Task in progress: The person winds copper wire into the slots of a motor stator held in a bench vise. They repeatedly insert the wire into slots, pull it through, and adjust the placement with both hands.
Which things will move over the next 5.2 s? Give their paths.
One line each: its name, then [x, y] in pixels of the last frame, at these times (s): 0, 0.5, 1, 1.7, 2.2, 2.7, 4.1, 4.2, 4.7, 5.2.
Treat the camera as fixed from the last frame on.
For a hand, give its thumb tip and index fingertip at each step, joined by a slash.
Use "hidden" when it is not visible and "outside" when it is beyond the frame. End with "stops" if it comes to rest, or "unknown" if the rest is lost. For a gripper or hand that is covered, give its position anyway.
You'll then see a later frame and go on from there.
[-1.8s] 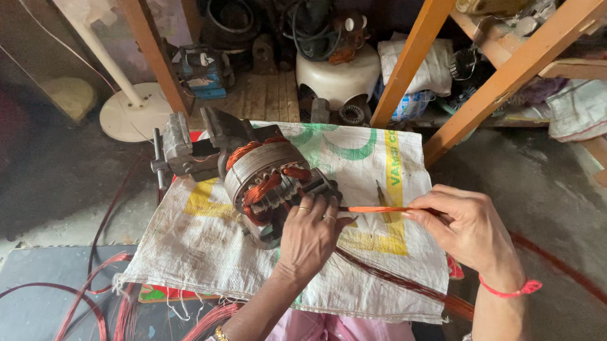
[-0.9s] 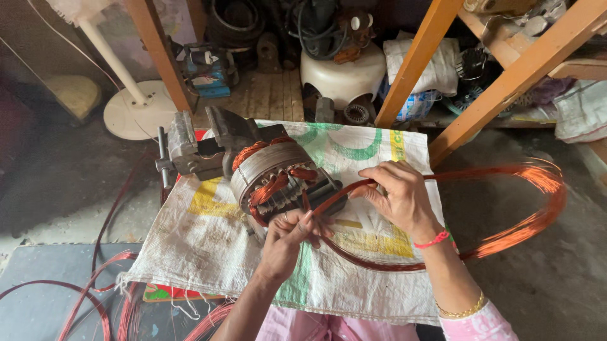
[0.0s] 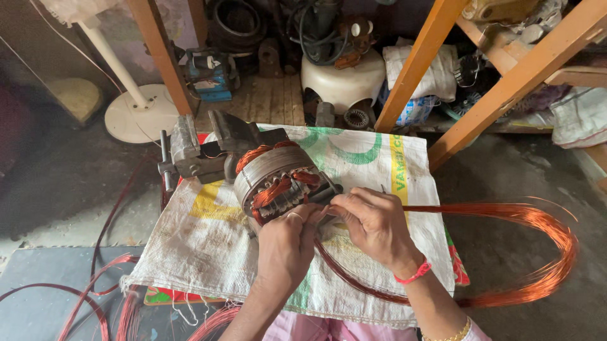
looped bundle of copper wire: [451, 237] [399, 236] [378, 258] [375, 251] [378, 244] [376, 240] [375, 231] [374, 229] [376, 224] [376, 220]
left hand: [317, 213]/[319, 207] [286, 209]/[300, 222] [291, 209]/[303, 222] [284, 213]/[297, 209] [236, 168]/[236, 157] [262, 157]/[266, 153] [264, 164]/[276, 162] [264, 160]/[277, 159] [266, 166]/[276, 154] [266, 172]/[280, 158]
right hand: [334, 207]/[335, 201] [374, 205]/[374, 201] [322, 239]/[327, 250] [313, 199]/[322, 214] [311, 203]/[321, 217] [310, 204]/[317, 212] [315, 204]/[319, 205] [318, 204]/[317, 200] [323, 206]/[322, 198] [322, 200]/[321, 192]

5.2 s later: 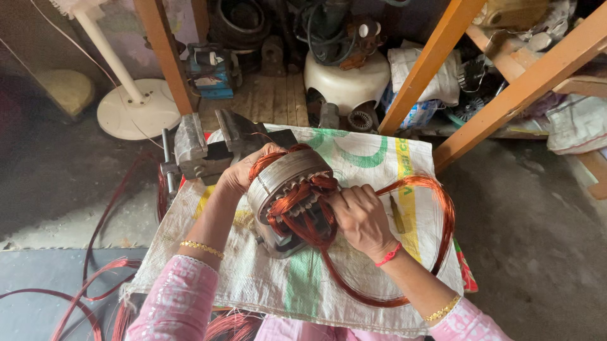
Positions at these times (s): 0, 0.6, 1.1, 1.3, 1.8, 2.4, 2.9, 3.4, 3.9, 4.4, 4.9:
left hand: [276, 174]/[288, 159] [275, 171]/[283, 151] [278, 165]/[274, 165] [281, 162]/[271, 163] [278, 166]/[284, 163] [283, 174]/[278, 172] [283, 171]/[281, 167] [282, 160]/[278, 159] [284, 155]/[288, 152] [293, 157]/[300, 154] [294, 159]/[299, 157]

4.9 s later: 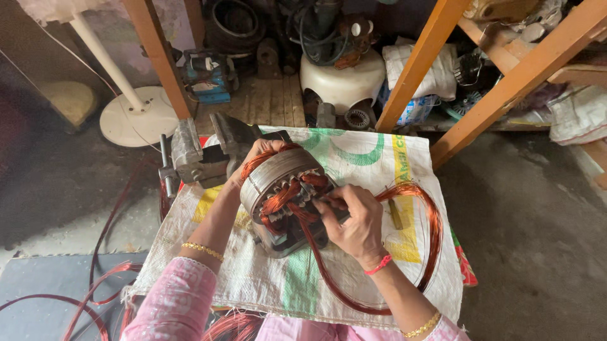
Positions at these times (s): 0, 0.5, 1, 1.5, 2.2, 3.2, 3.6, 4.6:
left hand: [289, 159]/[294, 157] [284, 154]/[288, 156] [282, 158]/[284, 160] [280, 158]/[285, 160] [269, 150]/[279, 152] [262, 148]/[274, 159] [267, 149]/[275, 160] [270, 164]/[271, 155]
right hand: [320, 202]/[332, 201] [322, 195]/[331, 200] [321, 194]/[325, 192] [320, 193]/[321, 194] [324, 194]/[325, 192] stops

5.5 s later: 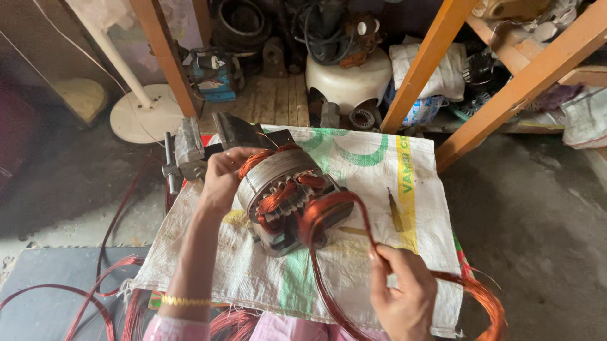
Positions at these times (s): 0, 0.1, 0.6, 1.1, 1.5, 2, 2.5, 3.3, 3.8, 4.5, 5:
looped bundle of copper wire: [389, 260] [412, 257] [421, 264] [410, 266] [399, 267] [409, 266] [402, 267] [398, 261] stops
left hand: [258, 163]/[262, 153] [241, 171]/[242, 160] [377, 255]/[364, 219] [368, 254]/[366, 224] [358, 259]/[346, 220] [344, 258]/[344, 225] [330, 265]/[324, 228] [224, 199]/[241, 191] [248, 201]/[257, 196] [252, 202]/[261, 197] [254, 201]/[261, 201]
right hand: [374, 257]/[378, 251] [407, 259]/[412, 253] [430, 270]/[433, 265] [367, 241]/[369, 220] [370, 253]/[378, 249] [368, 260]/[367, 241] [324, 263]/[317, 220] [309, 206]/[315, 204] [305, 216]/[319, 164] [311, 217]/[296, 159] [313, 216]/[300, 169]

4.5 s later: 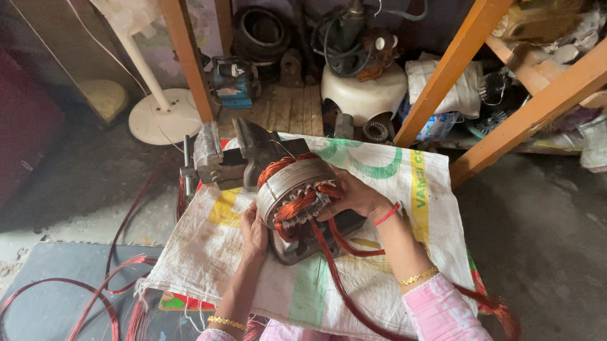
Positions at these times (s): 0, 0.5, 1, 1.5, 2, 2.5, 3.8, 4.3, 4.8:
left hand: [264, 203]/[272, 200] [266, 202]/[272, 203] [264, 204]/[272, 200] [287, 243]/[251, 186] [310, 236]/[269, 197] stops
right hand: [324, 221]/[310, 164] [324, 220]/[313, 173] [326, 222]/[313, 175] [325, 221]/[310, 181] [332, 221]/[319, 182] [324, 220]/[335, 210] [328, 213]/[336, 213] [331, 210]/[330, 207] [336, 213]/[336, 216]

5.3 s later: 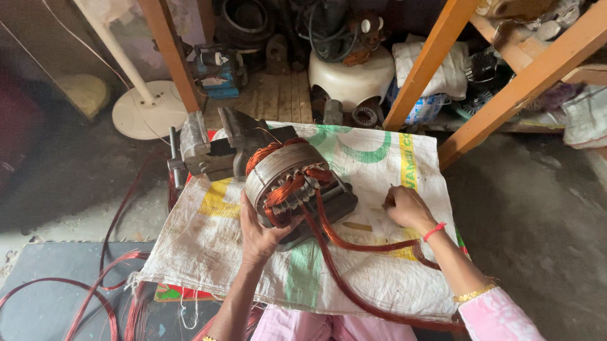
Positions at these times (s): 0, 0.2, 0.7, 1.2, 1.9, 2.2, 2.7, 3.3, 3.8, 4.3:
left hand: [301, 220]/[259, 185] [304, 219]/[254, 183] [301, 223]/[258, 185] [296, 225]/[248, 187] [300, 221]/[255, 183] [300, 221]/[252, 185] [272, 234]/[262, 178] [231, 169]/[268, 165] [234, 166]/[272, 166] [233, 165]/[269, 163]
right hand: [388, 205]/[387, 202] [387, 204]/[390, 201] [306, 209]/[309, 205] [301, 210]/[309, 206] [308, 208]/[310, 206] [304, 209]/[308, 206] [302, 212]/[308, 211] stops

